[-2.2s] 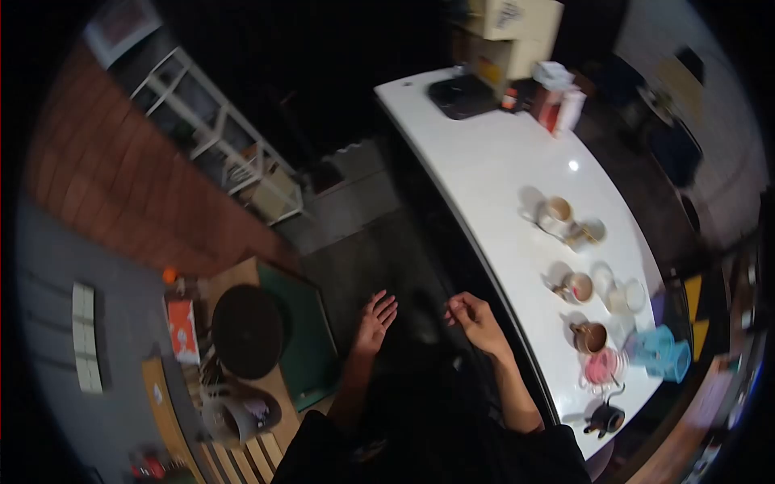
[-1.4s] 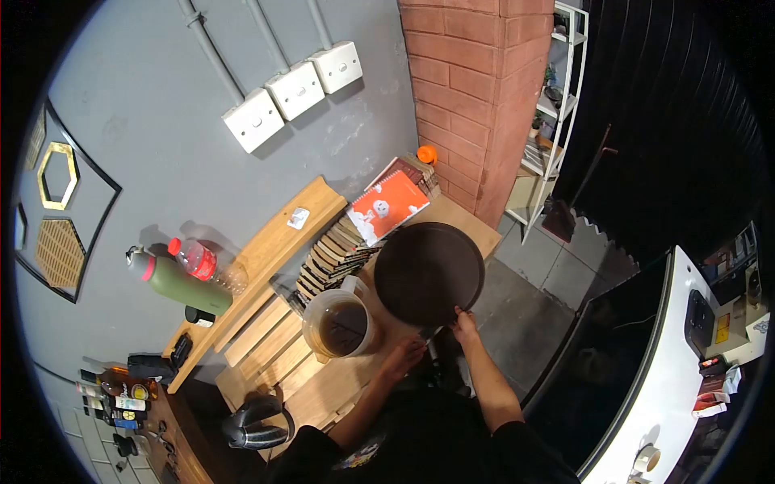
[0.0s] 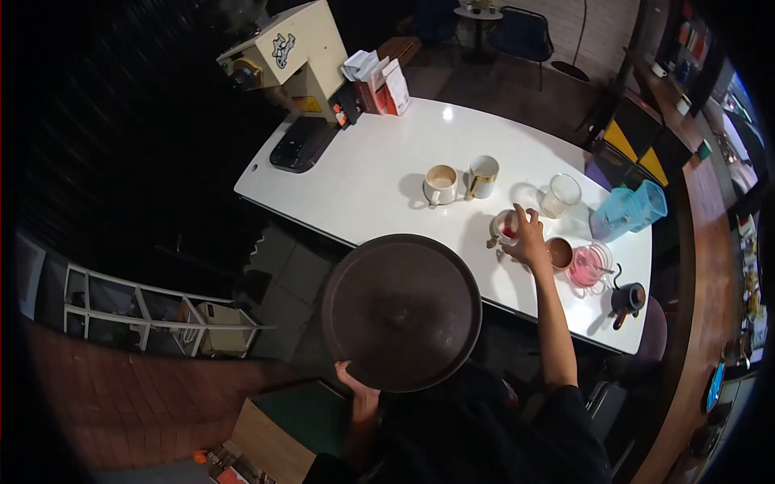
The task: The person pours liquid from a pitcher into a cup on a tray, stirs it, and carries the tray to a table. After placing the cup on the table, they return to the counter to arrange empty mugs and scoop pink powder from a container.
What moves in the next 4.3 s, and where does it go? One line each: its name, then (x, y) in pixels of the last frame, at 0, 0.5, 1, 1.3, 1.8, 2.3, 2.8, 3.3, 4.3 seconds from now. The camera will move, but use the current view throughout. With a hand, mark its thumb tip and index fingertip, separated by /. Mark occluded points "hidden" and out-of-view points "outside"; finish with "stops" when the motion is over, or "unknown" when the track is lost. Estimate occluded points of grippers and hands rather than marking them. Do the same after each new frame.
round dark brown serving tray: (402, 312) (419, 304) (448, 301) (453, 296) (463, 287) (463, 288) (462, 295) stops
small cream cup with red drink mix: (507, 227) (498, 228) (458, 284) (461, 285) (467, 275) (469, 275) (469, 283) stops
black gooseneck kettle: (627, 299) (627, 299) (627, 299) (627, 299) (630, 298) (628, 305) (639, 302) (560, 283) (546, 274)
left hand: (344, 357)/(353, 344) (357, 349)/(375, 335) (385, 340)/(398, 327) (390, 333)/(400, 319) (393, 314)/(411, 300) (396, 320)/(410, 305) (395, 327)/(411, 311) stops
right hand: (506, 244)/(517, 201) (495, 249)/(498, 207) (459, 306)/(451, 264) (490, 291)/(502, 252) (619, 311)/(649, 294) (624, 318)/(651, 297) (638, 332)/(664, 294) (565, 310)/(583, 266) (546, 310)/(562, 260)

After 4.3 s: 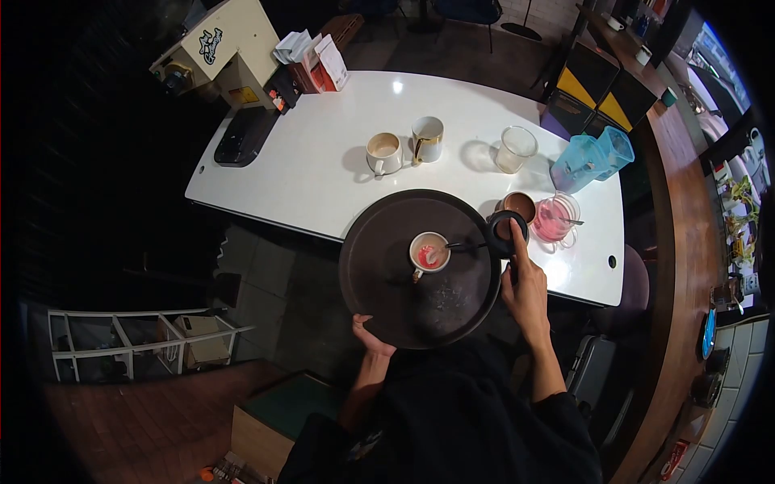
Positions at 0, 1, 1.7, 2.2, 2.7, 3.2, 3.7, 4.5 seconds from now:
black gooseneck kettle: (506, 234) (517, 222) stops
right hand: (511, 272)/(521, 218) (523, 262)/(531, 206) (524, 262)/(532, 205) (525, 257)/(535, 205) (525, 264)/(536, 208) stops

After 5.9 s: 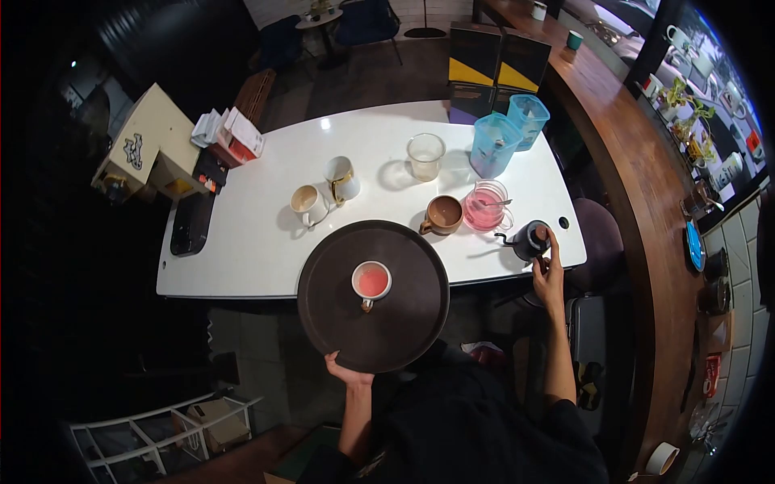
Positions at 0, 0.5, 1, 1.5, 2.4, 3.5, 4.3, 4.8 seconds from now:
small cream cup with red drink mix: (371, 281) (369, 275) (372, 275) (376, 274) (382, 270) stops
small metal spoon: (498, 203) (498, 203) (498, 200) (495, 191) (377, 257) stops
left hand: (332, 347)/(345, 326) (333, 342)/(344, 324) (333, 339)/(341, 324) (333, 335)/(329, 326) stops
right hand: (538, 259)/(552, 226) (526, 208)/(532, 206) (508, 195)/(517, 210) (513, 183)/(518, 194) (387, 251)/(388, 248) (384, 250)/(381, 244) (382, 257)/(378, 252) (383, 250)/(380, 247)

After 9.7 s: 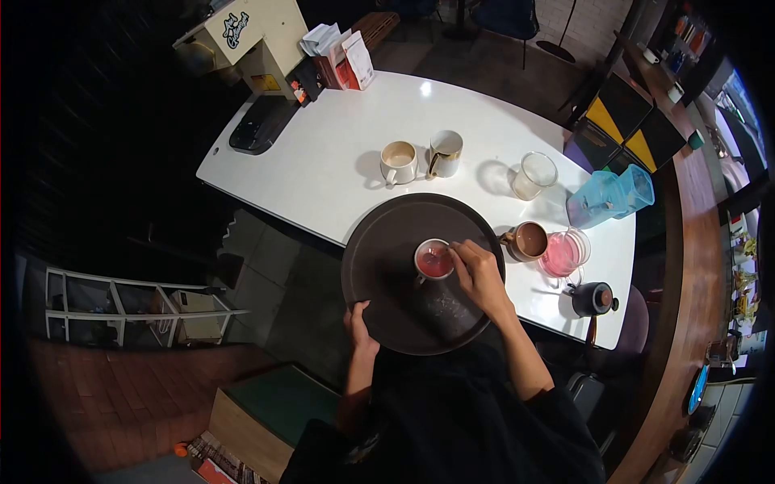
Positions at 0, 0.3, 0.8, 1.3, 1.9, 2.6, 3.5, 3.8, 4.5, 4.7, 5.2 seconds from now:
round dark brown serving tray: (423, 273) (422, 274) (422, 273) (422, 273) (423, 274) (423, 274) (408, 283) (386, 289) (271, 311) (247, 307) (202, 268)
small cream cup with red drink mix: (434, 260) (435, 261) (434, 260) (435, 260) (433, 260) (431, 260) (416, 273) (392, 281) (275, 298) (251, 293) (204, 259)
small metal spoon: (441, 252) (456, 255) (451, 250) (453, 258) (570, 245) (573, 258) (569, 260) (568, 261) hidden hidden hidden
left hand: (364, 298)/(367, 291) (365, 299)/(367, 292) (364, 300)/(372, 293) (360, 295)/(377, 287) (365, 293)/(375, 289) (361, 290)/(370, 290) (341, 306)/(351, 310) (319, 329)/(334, 322) (236, 355)/(247, 350) (216, 350)/(229, 345) (178, 306)/(192, 304)
right hand: (457, 251)/(454, 246) (476, 254)/(471, 246) (467, 255)/(463, 244) (476, 261)/(471, 254) (591, 250)/(581, 242) (589, 258)/(585, 261) (555, 247)/(554, 245) (453, 241)/(457, 233) (292, 244)/(303, 244) (264, 245)/(278, 241) (217, 212)/(228, 224)

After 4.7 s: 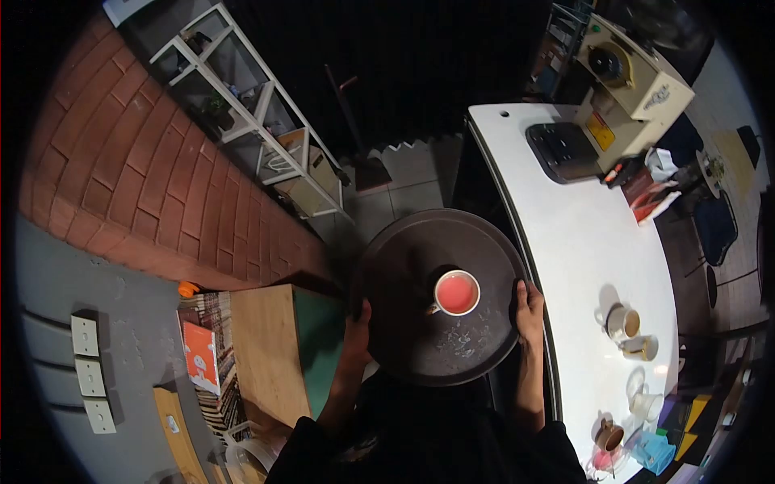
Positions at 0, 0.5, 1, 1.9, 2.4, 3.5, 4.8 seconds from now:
round dark brown serving tray: (440, 298) (420, 205) (427, 114) (467, 64) (500, 68) (598, 88) (690, 155)
small cream cup with red drink mix: (457, 293) (432, 202) (439, 114) (474, 68) (504, 72) (599, 91) (692, 159)
left hand: (364, 296)/(369, 293) (353, 202)/(362, 210) (376, 109)/(381, 125) (443, 45)/(431, 61) (487, 48)/(479, 61) (592, 73)/(585, 82) (689, 141)/(685, 146)
right hand: (516, 279)/(515, 276) (490, 186)/(486, 204) (488, 105)/(483, 117) (504, 75)/(496, 81) (527, 85)/(519, 90) (613, 100)/(605, 99) (700, 175)/(695, 174)

